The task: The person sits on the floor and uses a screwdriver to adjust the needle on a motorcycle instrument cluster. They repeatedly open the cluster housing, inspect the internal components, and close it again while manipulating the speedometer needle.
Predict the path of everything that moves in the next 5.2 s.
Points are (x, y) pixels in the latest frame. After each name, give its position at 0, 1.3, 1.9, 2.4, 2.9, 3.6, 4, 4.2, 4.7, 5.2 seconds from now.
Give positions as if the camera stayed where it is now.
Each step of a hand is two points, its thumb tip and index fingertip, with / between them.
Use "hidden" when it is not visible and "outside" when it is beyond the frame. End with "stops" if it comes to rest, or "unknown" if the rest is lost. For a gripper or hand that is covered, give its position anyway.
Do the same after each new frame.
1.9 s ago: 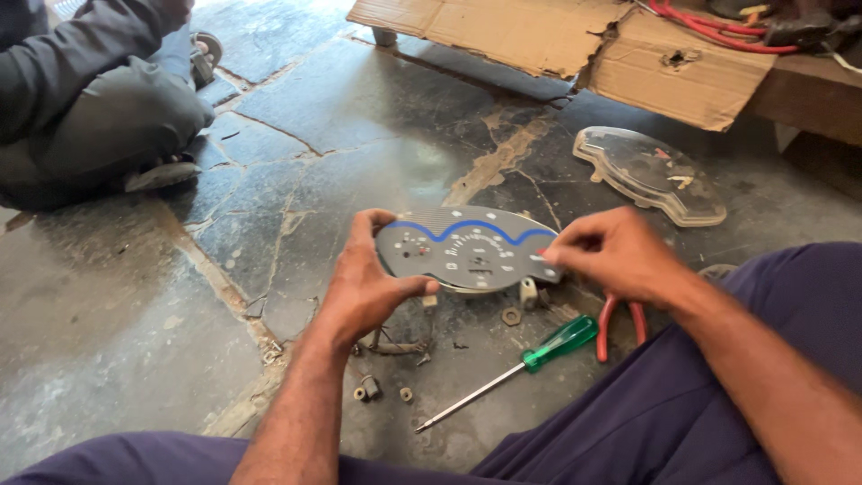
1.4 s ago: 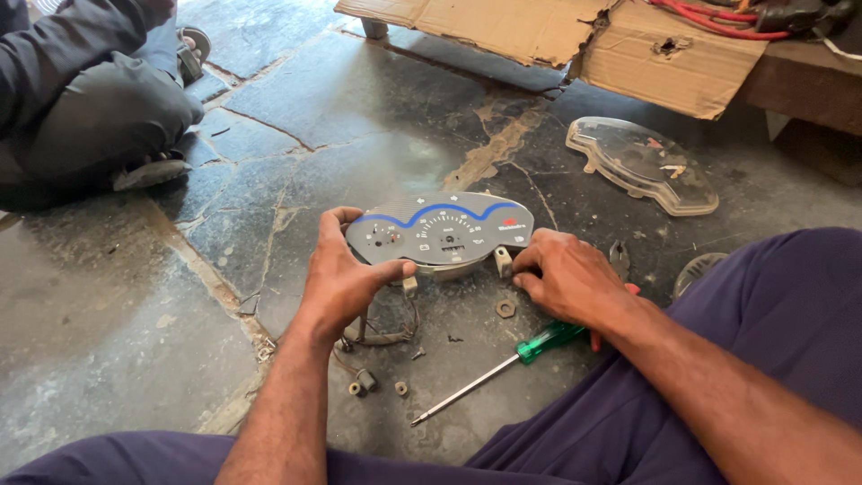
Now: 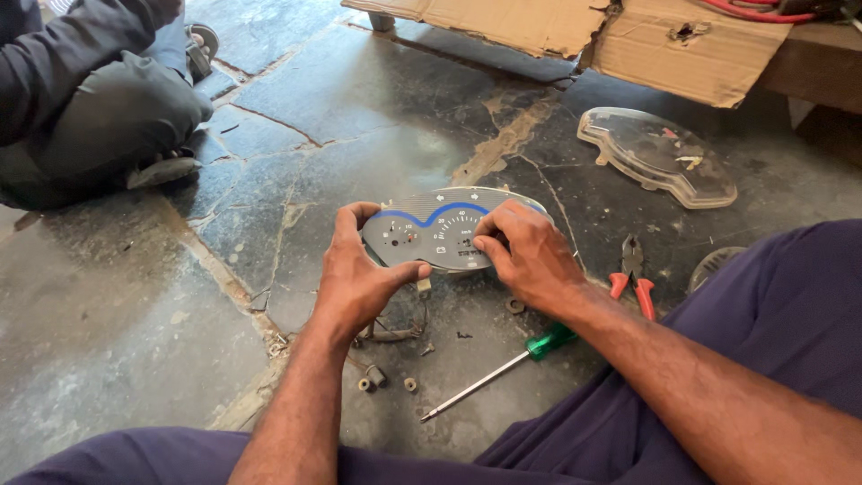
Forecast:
grey speedometer dial plate with blue stripe: (453, 230) (444, 228) (446, 226) (444, 228) (445, 226) (447, 213) stops
white instrument cluster housing with wires: (455, 253) (449, 257) (447, 257) (449, 258) (447, 259) (433, 250) (435, 253) (436, 253) (434, 255) (442, 256)
left hand: (427, 271)/(373, 210) (427, 260)/(366, 207) (425, 255)/(367, 202) (420, 260)/(367, 202) (422, 267)/(369, 202) (425, 255)/(376, 188) stops
right hand: (479, 240)/(483, 234) (478, 264)/(476, 228) (480, 262)/(473, 229) (478, 267)/(473, 233) (481, 265)/(476, 231) (489, 256)/(481, 221) stops

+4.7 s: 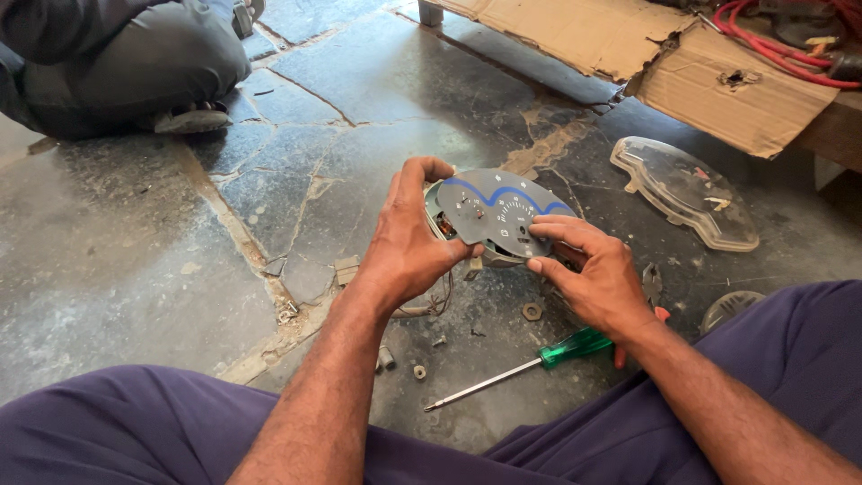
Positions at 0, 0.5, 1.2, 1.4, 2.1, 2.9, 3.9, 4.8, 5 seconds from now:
grey speedometer dial plate with blue stripe: (504, 213) (501, 214) (478, 191) (482, 192) (485, 193) (485, 198) (501, 221) stops
white instrument cluster housing with wires: (485, 247) (493, 249) (487, 237) (487, 231) (492, 235) (489, 239) (497, 253) (500, 256) (499, 260)
left hand: (480, 249)/(445, 171) (479, 249)/(446, 171) (473, 211)/(424, 181) (461, 209)/(410, 182) (503, 250)/(459, 226) (503, 261)/(450, 207) (473, 249)/(423, 191) (467, 252)/(426, 191) (469, 268)/(429, 195)
right hand: (533, 263)/(532, 228) (532, 265)/(531, 230) (537, 220)/(530, 203) (539, 205)/(533, 192) (536, 218)/(529, 202) (538, 226)/(532, 207) (530, 262)/(524, 232) stops

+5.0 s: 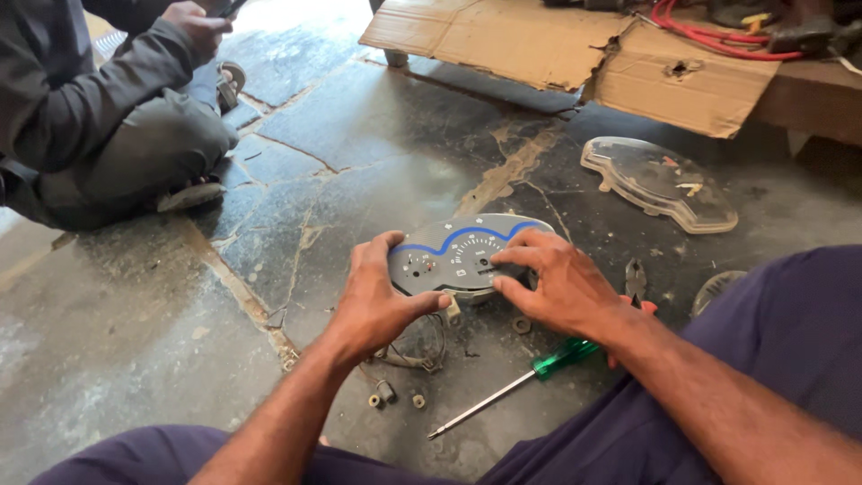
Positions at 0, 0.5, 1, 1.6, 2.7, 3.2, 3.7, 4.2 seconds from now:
left hand: (443, 301)/(396, 236) (448, 295)/(399, 233) (448, 288)/(400, 230) (448, 294)/(398, 235) (446, 296)/(401, 231) stops
right hand: (498, 283)/(496, 262) (500, 267)/(498, 258) (505, 264)/(501, 254) (505, 268)/(499, 256) (503, 269)/(498, 255) (507, 273)/(502, 263) (505, 271)/(504, 261) (495, 283)/(498, 255)

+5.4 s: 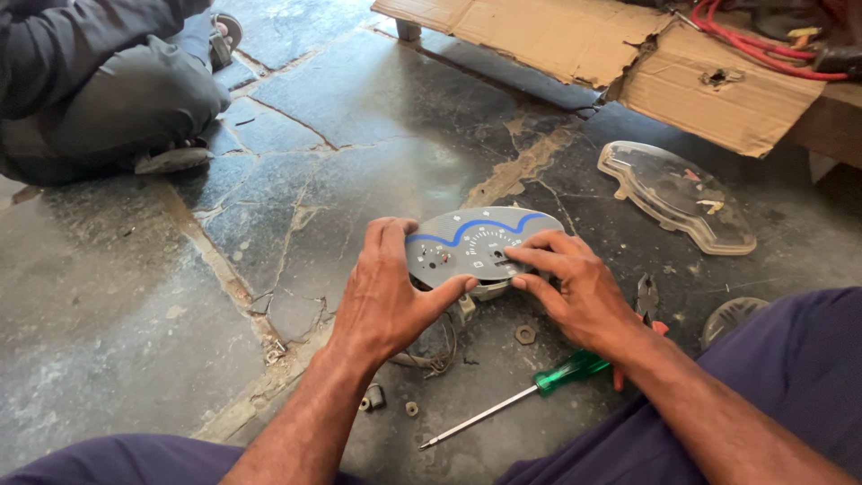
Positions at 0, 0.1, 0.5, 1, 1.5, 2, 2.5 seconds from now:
left hand: (469, 285)/(408, 221) (469, 283)/(407, 219) (481, 291)/(410, 214) (483, 297)/(411, 216) (484, 299)/(413, 216) (484, 303)/(416, 214) (466, 307)/(411, 223)

